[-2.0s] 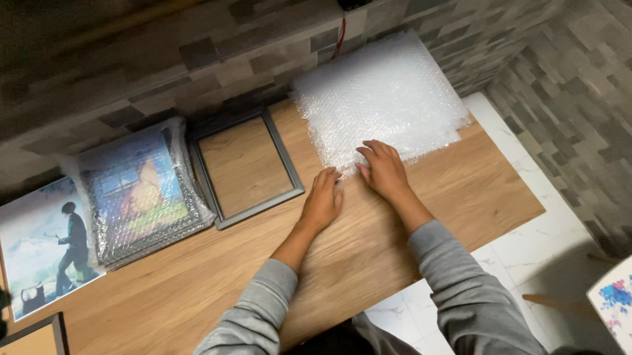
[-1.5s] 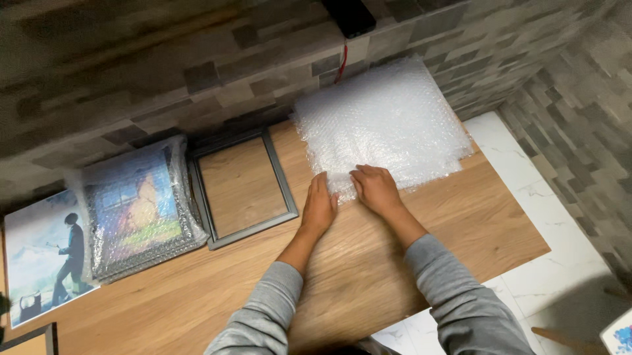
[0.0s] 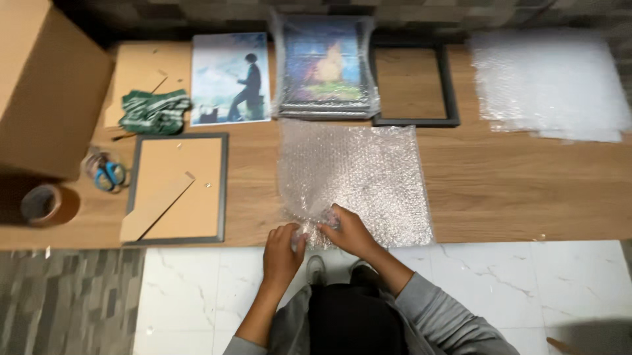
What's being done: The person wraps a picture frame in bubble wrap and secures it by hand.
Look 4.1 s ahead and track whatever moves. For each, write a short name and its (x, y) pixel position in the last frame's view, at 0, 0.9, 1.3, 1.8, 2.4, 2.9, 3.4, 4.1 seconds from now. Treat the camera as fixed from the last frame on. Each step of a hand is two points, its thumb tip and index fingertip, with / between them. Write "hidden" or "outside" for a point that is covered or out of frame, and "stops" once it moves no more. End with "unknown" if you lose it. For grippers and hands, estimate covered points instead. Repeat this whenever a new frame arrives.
bubble wrap sheet: (354, 182) (373, 195) (384, 204) (380, 193) (376, 188) stops
left hand: (304, 237)/(297, 227) (320, 219)/(322, 188) (385, 218)/(377, 187) (375, 216)/(366, 182) (421, 210)/(413, 173) (414, 206)/(401, 169) (383, 201)/(370, 167) (351, 197)/(329, 169)
right hand: (318, 229)/(330, 225) (466, 200)/(497, 209) (398, 201)/(408, 181) (419, 200)/(424, 176) (456, 189)/(470, 170) (466, 187)/(484, 168) (427, 192)/(436, 168) (383, 194)/(387, 169)

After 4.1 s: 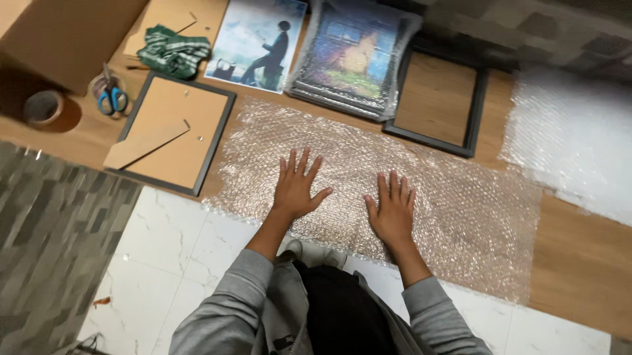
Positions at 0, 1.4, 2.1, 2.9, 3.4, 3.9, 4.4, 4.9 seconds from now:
gray picture frame with cardboard back and stand: (176, 133) (168, 136) (150, 151) (309, 172) (416, 202) stops
left hand: (332, 191)/(320, 156) (152, 171)/(123, 183) (126, 192)/(104, 195) (262, 177)/(250, 148) (375, 194)/(369, 164) (378, 198)/(373, 169) (372, 197)/(370, 171) (367, 194)/(367, 169)
right hand: (365, 198)/(379, 175) (203, 94)/(206, 86) (192, 104)/(198, 99) (373, 192)/(380, 191) (468, 240)/(474, 240) (470, 241)/(479, 240) (471, 241)/(478, 238) (471, 245)/(477, 234)

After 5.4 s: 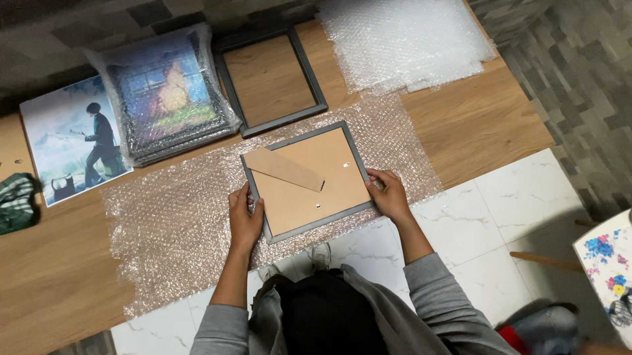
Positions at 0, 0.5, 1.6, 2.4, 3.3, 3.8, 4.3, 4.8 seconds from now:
bubble wrap sheet: (271, 203) (271, 203) (264, 204) (243, 211) stops
left hand: (261, 203)/(248, 184) (262, 203)/(247, 184) (318, 206)/(313, 178) (338, 163)/(343, 147) (312, 199)/(319, 183) (308, 201)/(312, 186) (307, 201)/(310, 188) (304, 202)/(307, 189)
right hand: (366, 184)/(366, 171) (362, 183)/(366, 172) (391, 165)/(388, 156) (327, 203)/(318, 196) (330, 200)/(330, 172) (325, 201)/(311, 183) (322, 199)/(316, 191) (317, 195)/(312, 183)

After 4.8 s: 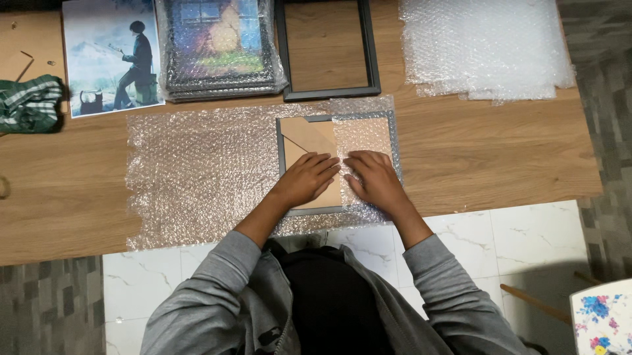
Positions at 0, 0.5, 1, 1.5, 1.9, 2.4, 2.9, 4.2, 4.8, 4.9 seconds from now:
small strip of clear tape: hidden hidden hidden hidden hidden outside outside (330, 182) (356, 159) (354, 159)
left hand: (332, 181)/(338, 169) (285, 185)/(284, 164) (235, 197)/(227, 179) (98, 240)/(86, 233) outside outside outside (326, 184)/(325, 181) (356, 182)/(354, 151) (354, 182)/(353, 153)
right hand: (348, 177)/(346, 163) (343, 177)/(341, 164) (271, 199)/(265, 191) (152, 242)/(142, 237) (24, 268)/(6, 264) (20, 266)/outside outside (333, 183)/(332, 180) (360, 163)/(359, 157) (359, 163)/(358, 158)

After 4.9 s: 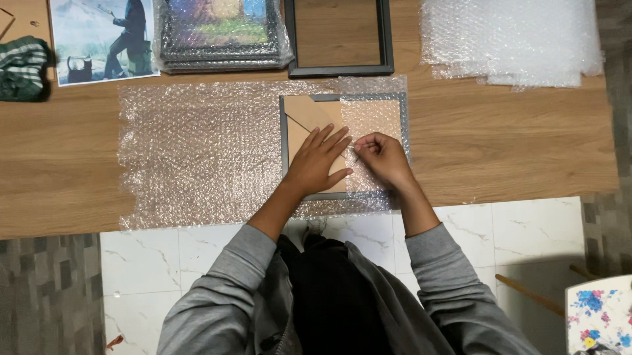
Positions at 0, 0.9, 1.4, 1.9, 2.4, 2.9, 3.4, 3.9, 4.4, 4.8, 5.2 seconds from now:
left hand: (352, 171)/(352, 139) (347, 174)/(347, 138) (348, 173)/(346, 139) (340, 148)/(345, 139) (339, 150)/(343, 141) (339, 148)/(343, 141) (338, 145)/(344, 141) (329, 153)/(335, 142) (332, 169)/(341, 145) (333, 170)/(341, 147) (333, 172)/(348, 152)
right hand: (357, 150)/(357, 145) (349, 152)/(346, 146) (348, 150)/(348, 145) (347, 150)/(348, 145) (347, 146)/(350, 143) (349, 145)/(355, 143) (346, 149)/(352, 145) (359, 161)/(359, 149) (341, 168)/(343, 147) (340, 170)/(343, 146) (367, 161)/(377, 135)

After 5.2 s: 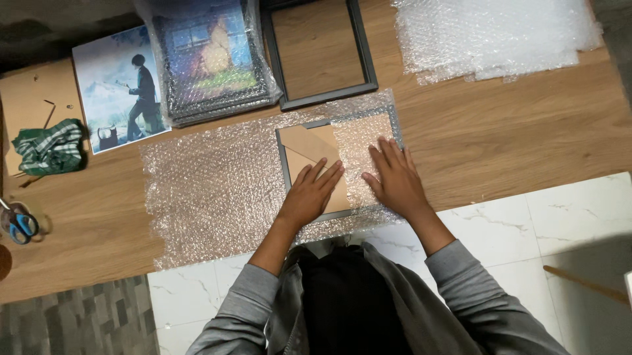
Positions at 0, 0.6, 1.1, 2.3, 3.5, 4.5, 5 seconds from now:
left hand: (333, 190)/(344, 169) (295, 183)/(279, 168) (284, 185)/(284, 173) (286, 192)/(285, 169) (284, 174)/(277, 156) (166, 242)/(138, 238) (168, 238)/(162, 233)
right hand: (363, 175)/(369, 149) (373, 167)/(386, 138) (342, 189)/(338, 165) (334, 165)/(334, 159) (313, 155)/(305, 136) (169, 217)/(156, 201) (161, 214)/(153, 206)

